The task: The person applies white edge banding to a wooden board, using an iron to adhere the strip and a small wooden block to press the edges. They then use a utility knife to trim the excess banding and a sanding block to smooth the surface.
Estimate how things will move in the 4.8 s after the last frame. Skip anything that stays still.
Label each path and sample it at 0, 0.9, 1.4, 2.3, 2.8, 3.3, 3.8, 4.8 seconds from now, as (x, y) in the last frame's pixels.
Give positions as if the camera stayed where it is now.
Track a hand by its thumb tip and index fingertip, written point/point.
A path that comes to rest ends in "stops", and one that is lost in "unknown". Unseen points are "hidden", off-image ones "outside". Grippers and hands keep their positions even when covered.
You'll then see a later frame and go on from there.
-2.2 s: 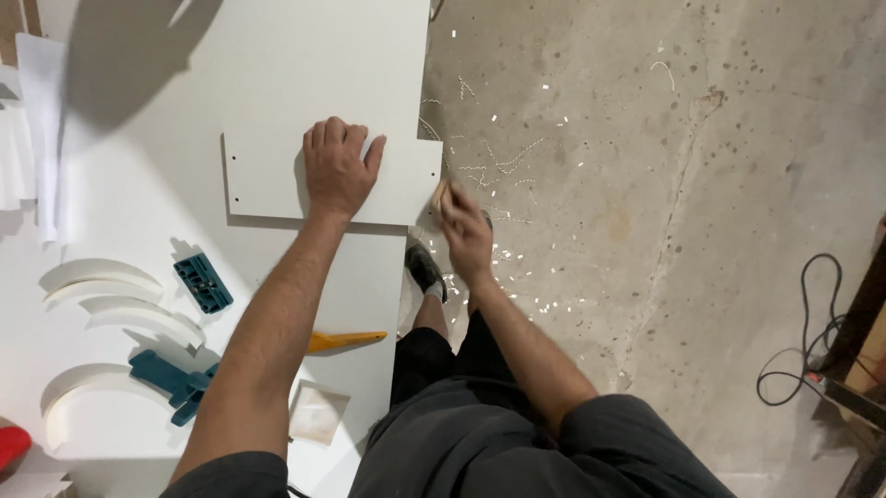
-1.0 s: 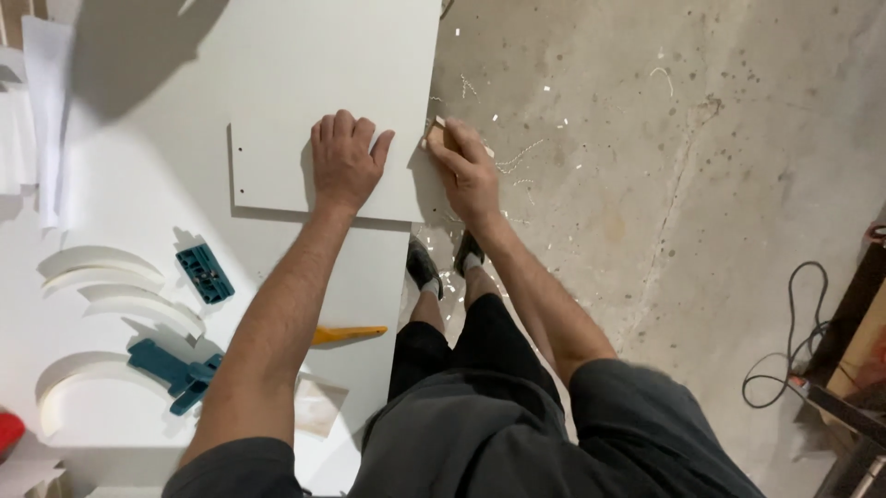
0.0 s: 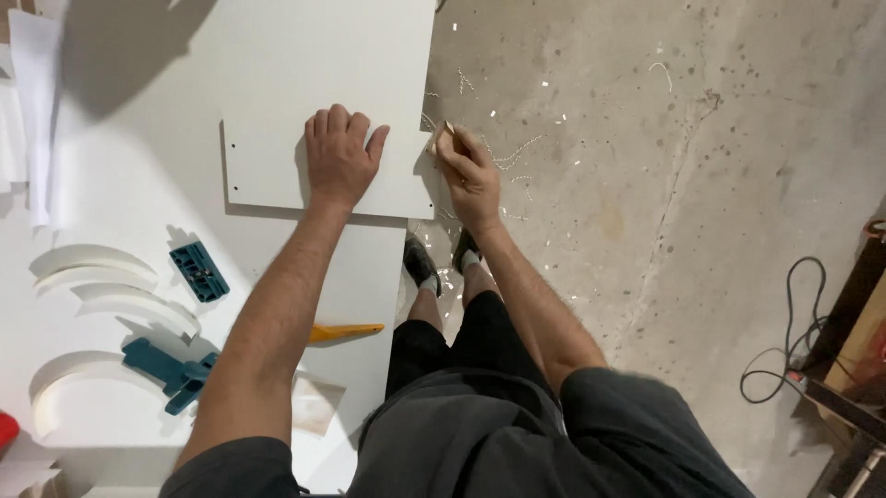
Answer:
small wooden sanding block: (442, 141) (422, 171) (417, 155) (357, 283) stops
left hand: (388, 127)/(360, 135) (389, 125)/(361, 134) (382, 122)/(357, 132) (385, 129)/(360, 136) (387, 130)/(360, 137) (386, 129)/(361, 136) (386, 130)/(360, 137) (421, 212)/(426, 196)
right hand: (438, 173)/(438, 160) (416, 144)/(410, 138) (408, 175)/(407, 161) (435, 194)/(442, 199) (440, 132)/(443, 151) (429, 207)/(439, 205) (458, 135)/(456, 138) (445, 186)/(440, 162)

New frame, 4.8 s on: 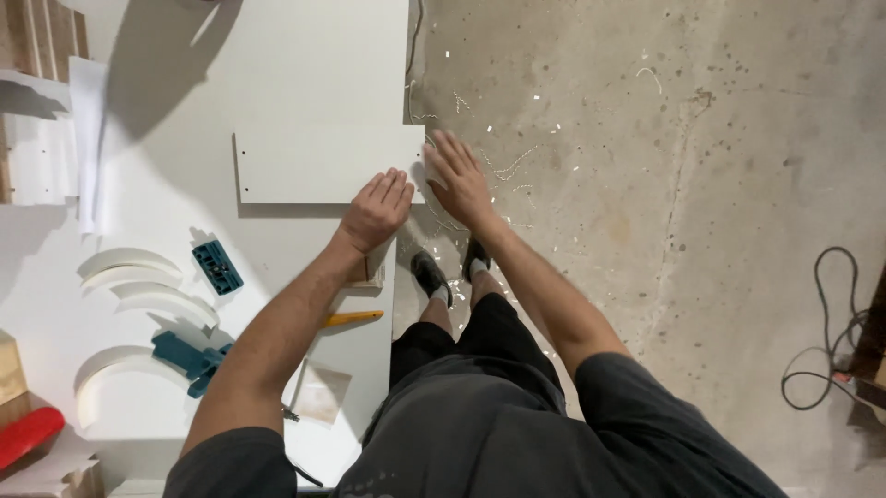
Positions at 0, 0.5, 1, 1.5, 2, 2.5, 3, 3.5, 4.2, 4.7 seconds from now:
small wooden sanding block: (365, 274) (365, 274) (365, 274) (354, 262) (425, 200) (425, 181) (420, 134) (418, 188) (417, 169) (347, 272)
left hand: (408, 202)/(412, 187) (403, 137)/(394, 132) (392, 149)/(375, 135) (393, 147)/(375, 133) (390, 141)/(374, 129) (391, 136)/(374, 126) stops
right hand: (430, 179)/(421, 153) (406, 179)/(413, 164) (393, 207)/(404, 192) (353, 273)/(344, 259) (419, 213)/(426, 195) (419, 190)/(417, 174) (418, 162)/(415, 147) (417, 192)/(413, 178) (417, 180)/(412, 166) (348, 281)/(336, 275)

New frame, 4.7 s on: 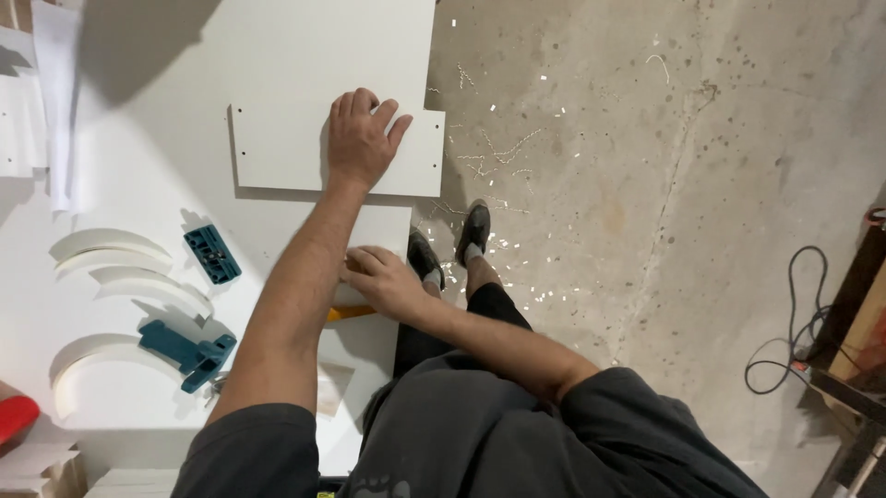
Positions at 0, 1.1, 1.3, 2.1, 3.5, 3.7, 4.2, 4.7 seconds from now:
yellow blade scraper: (349, 311) (429, 229) (432, 224) (445, 164) (479, 198) (457, 163) (429, 198) (334, 329)
left hand: (408, 116)/(391, 109) (407, 117)/(392, 113) (408, 116)/(392, 114) (413, 119)/(390, 114) (424, 103)/(407, 73) (379, 115)/(364, 96) (382, 115)/(366, 99) (379, 116)/(370, 108)
right hand: (355, 276)/(343, 269) (428, 223)/(421, 230) (429, 217)/(426, 227) (442, 152)/(433, 159) (479, 207)/(470, 187) (453, 172)/(446, 157) (425, 213)/(416, 197) (335, 330)/(336, 313)

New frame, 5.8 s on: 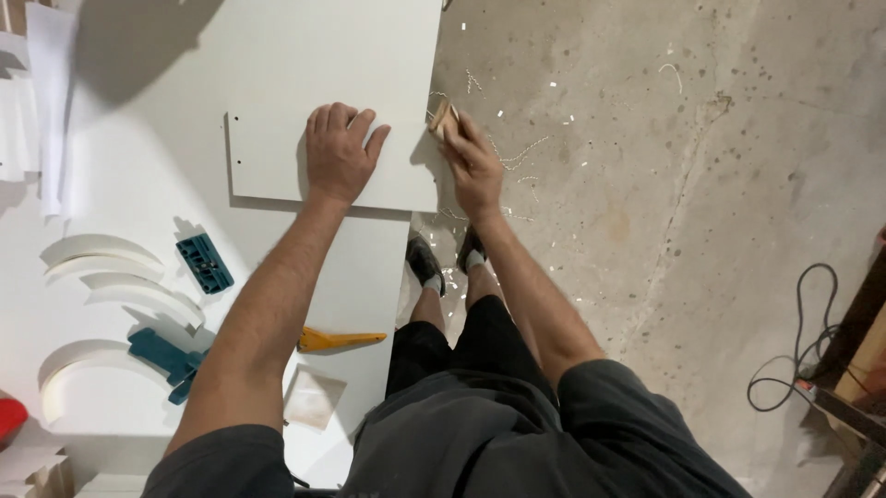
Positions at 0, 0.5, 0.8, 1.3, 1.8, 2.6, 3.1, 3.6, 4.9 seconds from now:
small wooden sanding block: (444, 120) (436, 202) (435, 185) (426, 151) (420, 176) (445, 210) (451, 164) (452, 134) (437, 120)
right hand: (439, 153)/(444, 137) (434, 199)/(428, 185) (433, 190)/(431, 180) (428, 167)/(422, 155) (422, 174)/(422, 160) (443, 224)/(450, 201) (436, 182)/(447, 163) (439, 159)/(448, 145) (428, 140)/(440, 119)

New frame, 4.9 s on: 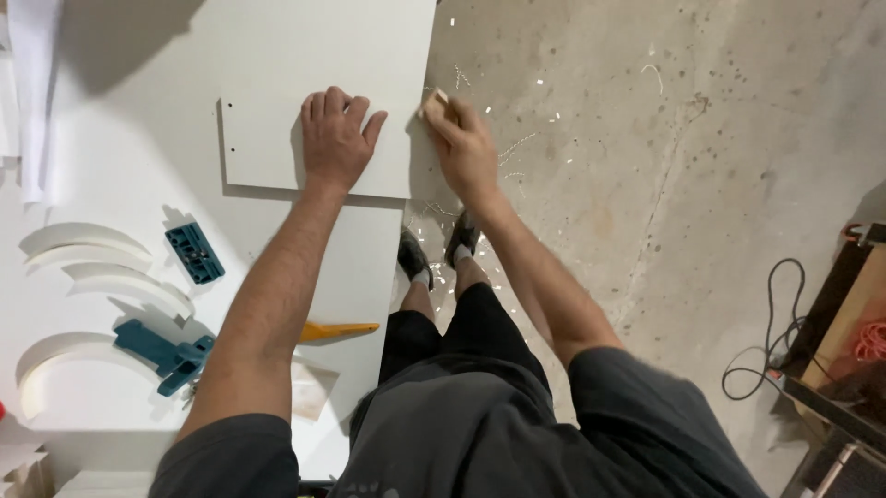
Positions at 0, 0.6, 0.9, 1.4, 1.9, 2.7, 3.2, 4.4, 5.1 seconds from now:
white board with drilled holes: (330, 148) (333, 146) (335, 148) (335, 146) (335, 149) (382, 180) (278, 238) (187, 361) (40, 315)
small wooden sanding block: (435, 108) (357, 270) stops
left hand: (383, 105)/(361, 108) (382, 107)/(363, 109) (387, 109)/(363, 108) (388, 109)/(364, 107) (388, 111)/(364, 108) (348, 239)/(328, 252) (280, 259)/(262, 252) (175, 355)/(176, 336) outside
right hand: (427, 127)/(437, 107) (385, 241)/(382, 236) (422, 189)/(427, 182) (436, 125)/(441, 123) (449, 98)/(446, 110) (515, 121)/(490, 153) (425, 111)/(420, 104) (248, 128)/(206, 85) (260, 47)/(250, 88)

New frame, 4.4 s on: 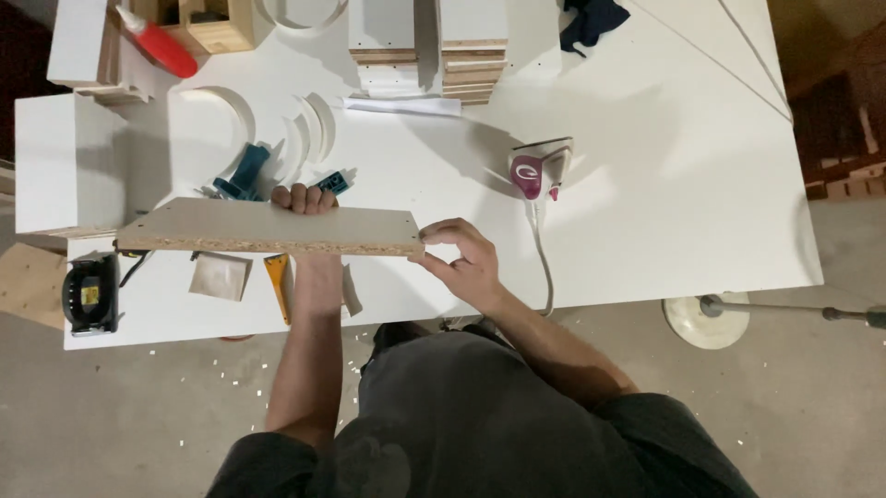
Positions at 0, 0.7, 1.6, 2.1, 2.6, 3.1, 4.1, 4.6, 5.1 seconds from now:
white board with drilled holes: (280, 228) (301, 166) (420, 267) stops
small wooden sanding block: (349, 292) (349, 292) (349, 292) (349, 292) (322, 295) (416, 348) (395, 327) (416, 328) (312, 294)
left hand: (267, 207)/(280, 207) (326, 128)/(322, 138) (404, 200)/(396, 202) (405, 210)/(384, 205) (440, 306)/(451, 296) stops
right hand: (412, 253)/(425, 237) (449, 245)/(431, 239) (423, 320)/(431, 322) (415, 321)/(416, 332) (313, 291)/(328, 274) (400, 348)/(415, 350) (386, 330)/(396, 326) (400, 329)/(402, 326) (323, 294)/(330, 287)

